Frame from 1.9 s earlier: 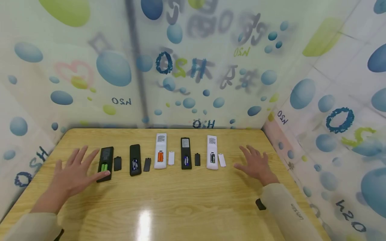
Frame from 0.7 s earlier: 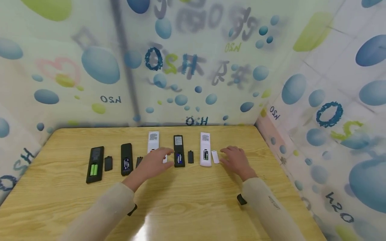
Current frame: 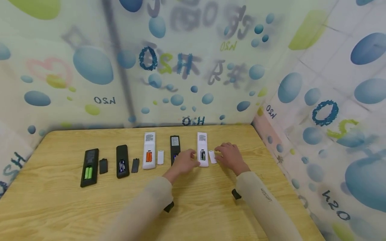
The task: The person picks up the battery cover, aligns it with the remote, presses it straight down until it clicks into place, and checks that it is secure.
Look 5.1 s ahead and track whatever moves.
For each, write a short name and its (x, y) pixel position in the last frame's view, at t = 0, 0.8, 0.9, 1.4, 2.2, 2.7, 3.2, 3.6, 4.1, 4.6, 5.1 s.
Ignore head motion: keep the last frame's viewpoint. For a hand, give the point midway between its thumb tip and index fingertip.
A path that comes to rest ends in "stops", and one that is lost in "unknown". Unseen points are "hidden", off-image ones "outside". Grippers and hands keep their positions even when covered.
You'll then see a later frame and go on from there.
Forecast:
white remote control: (203, 149) (203, 148) (203, 148) (206, 147) (208, 149) (204, 142) (194, 143) (184, 154) (175, 161) stops
white battery cover: (212, 157) (212, 157) (212, 157) (213, 157) (215, 157) (215, 156) (212, 156) (205, 159) (195, 166) (192, 167) (187, 168)
left hand: (195, 158) (200, 159) (200, 159) (201, 158) (199, 149) (198, 149) (189, 153) (178, 159) (170, 167) stops
right hand: (212, 155) (209, 155) (209, 155) (210, 155) (212, 154) (212, 152) (209, 150) (202, 154) (191, 161) (187, 163) (183, 163)

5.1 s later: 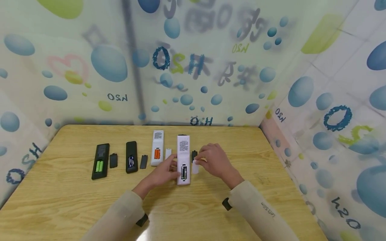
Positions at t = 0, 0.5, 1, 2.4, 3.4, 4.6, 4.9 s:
white battery cover: (195, 167) (185, 170) (184, 172) stops
right hand: (192, 162) (181, 163) (180, 166) (180, 167) (185, 162) stops

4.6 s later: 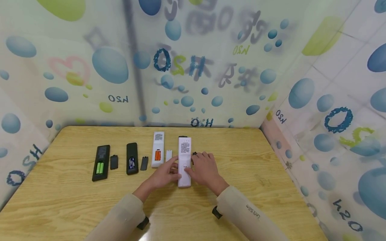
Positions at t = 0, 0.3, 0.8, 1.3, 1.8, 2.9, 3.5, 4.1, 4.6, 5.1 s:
white remote control: (185, 162) (184, 162) (184, 161) (184, 162) (186, 162) (190, 161) (201, 158) (211, 156) (216, 156) (216, 155)
left hand: (179, 165) (179, 165) (178, 165) (178, 165) (178, 165) (180, 163) (189, 161) (202, 160) (209, 162) (212, 163)
right hand: (186, 165) (185, 165) (185, 166) (185, 167) (185, 167) (190, 162) (205, 160) (218, 157) (222, 159) (222, 161)

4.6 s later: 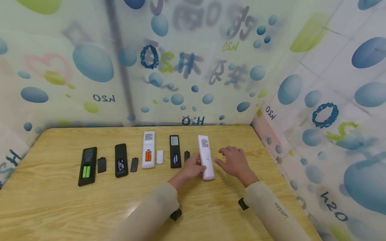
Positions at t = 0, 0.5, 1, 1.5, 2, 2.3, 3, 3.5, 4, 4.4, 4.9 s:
white remote control: (206, 157) (206, 158) (206, 158) (205, 159) (203, 173) stops
left hand: (201, 160) (204, 161) (202, 162) (199, 162) (192, 157) (181, 153) (167, 152) (170, 153) (171, 152) (174, 154) (174, 156)
right hand: (214, 157) (214, 159) (212, 160) (211, 161) (206, 160) (201, 160) (187, 158) (185, 154) stops

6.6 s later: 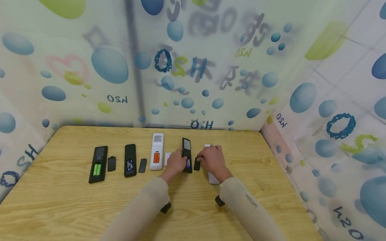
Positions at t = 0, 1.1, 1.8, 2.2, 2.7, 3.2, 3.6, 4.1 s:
black battery cover: (197, 164) (196, 166) (195, 167) (194, 167) (189, 168) (185, 169) stops
right hand: (194, 158) (192, 161) (192, 162) (191, 161) (186, 161) (181, 161) (180, 164) (179, 166)

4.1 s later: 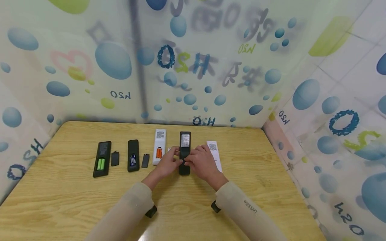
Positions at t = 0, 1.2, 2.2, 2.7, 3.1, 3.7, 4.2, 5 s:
right hand: (181, 162) (182, 161) (183, 161) (189, 157) (185, 158) stops

